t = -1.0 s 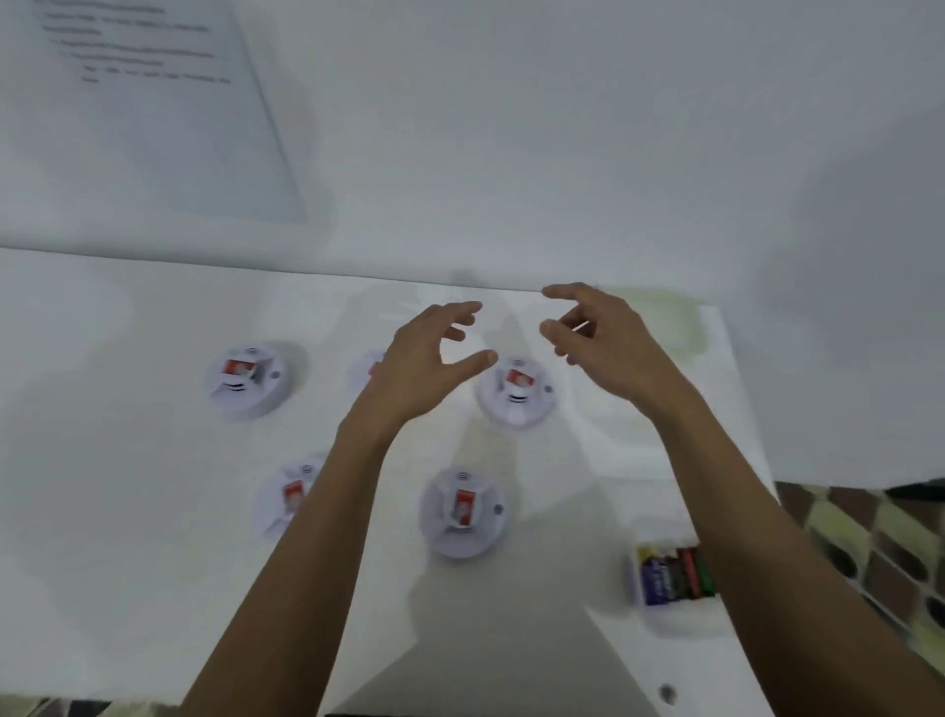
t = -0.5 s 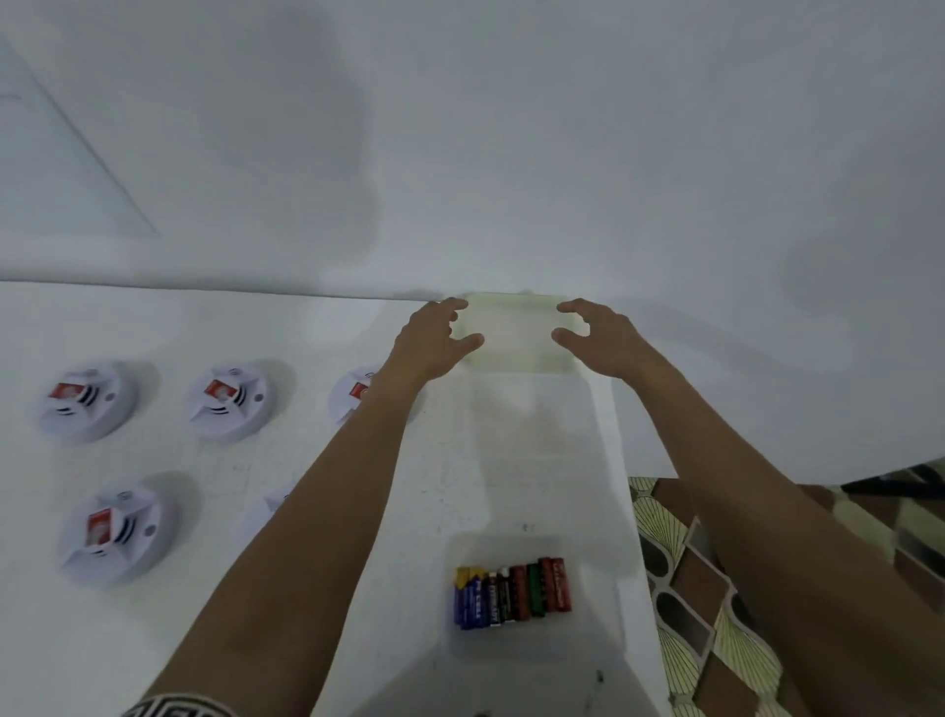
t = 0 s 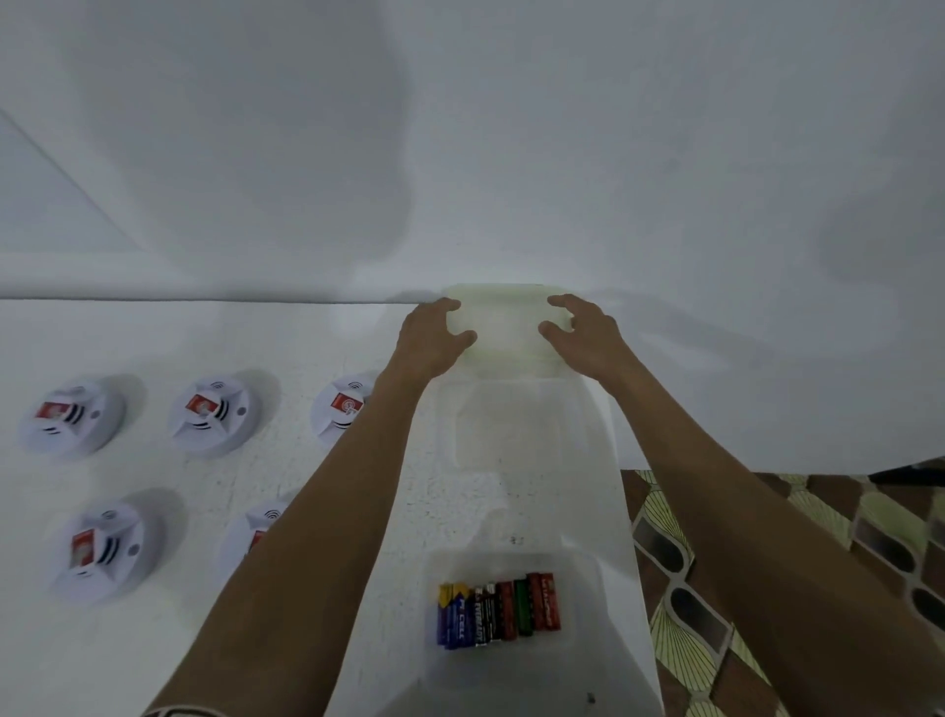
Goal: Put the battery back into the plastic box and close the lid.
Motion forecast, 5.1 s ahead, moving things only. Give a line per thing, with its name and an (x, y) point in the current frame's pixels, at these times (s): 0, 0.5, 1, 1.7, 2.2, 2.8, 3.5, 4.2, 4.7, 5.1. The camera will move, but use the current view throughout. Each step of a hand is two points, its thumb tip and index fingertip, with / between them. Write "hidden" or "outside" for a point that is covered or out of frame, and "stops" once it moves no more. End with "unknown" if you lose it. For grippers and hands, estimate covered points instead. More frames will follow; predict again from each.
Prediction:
larger clear plastic lid with green rim: (508, 328) (516, 330) (524, 548) (522, 586) (515, 618) stops
smaller clear plastic lid with green rim: hidden hidden (504, 349) (504, 349) (504, 349) (504, 349) (504, 349) (504, 349) (505, 333) (509, 323)
left hand: (474, 329)/(455, 300) (471, 354)/(448, 306) (470, 593)/(446, 515) (457, 626)/(443, 564) (457, 658)/(442, 600) (455, 654)/(442, 603) outside/(491, 552) (502, 567)/(492, 479) (463, 340)/(441, 318) (474, 325)/(445, 307)
right hand: (543, 321)/(549, 299) (576, 339)/(578, 298) (592, 573)/(584, 516) (594, 618)/(587, 564) (582, 650)/(574, 599) (580, 656)/(574, 601) outside/(507, 579) (538, 538)/(528, 469) (548, 327)/(554, 315) (540, 324)/(541, 308)

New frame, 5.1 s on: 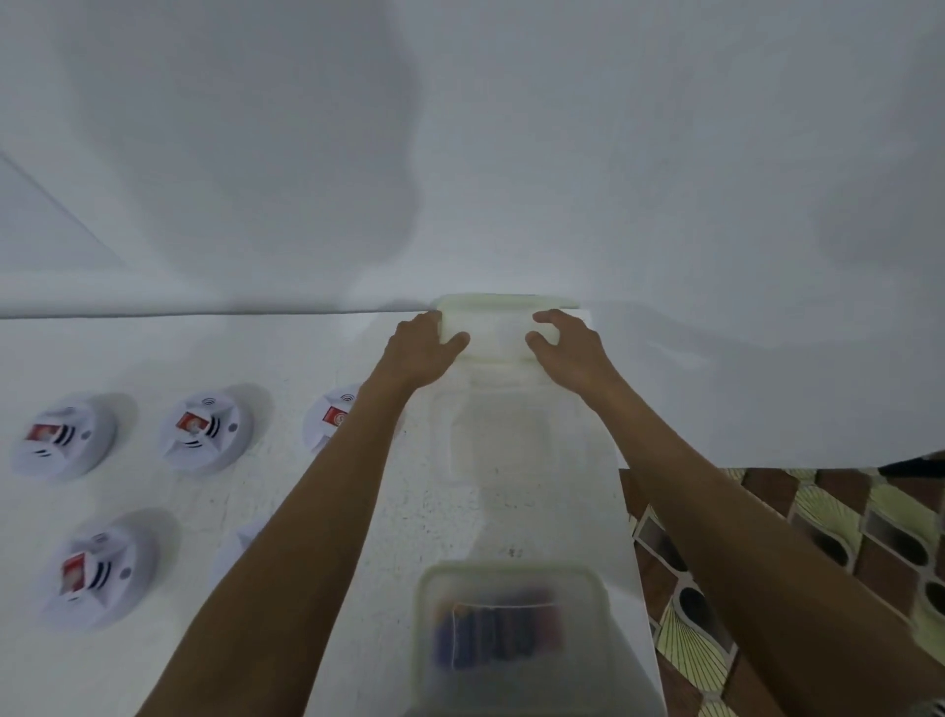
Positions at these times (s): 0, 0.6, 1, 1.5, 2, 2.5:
smaller clear plastic lid with green rim: (502, 330) (502, 395) (503, 440) stops
left hand: (466, 333)/(437, 315) (458, 416)/(420, 368) (456, 473)/(424, 416) (460, 466)/(427, 416) (488, 511)/(474, 384) (480, 495)/(478, 385)
right hand: (533, 330)/(535, 314) (550, 415)/(549, 374) (547, 466)/(549, 419) (551, 454)/(548, 423) (536, 518)/(512, 403) (536, 497)/(511, 404)

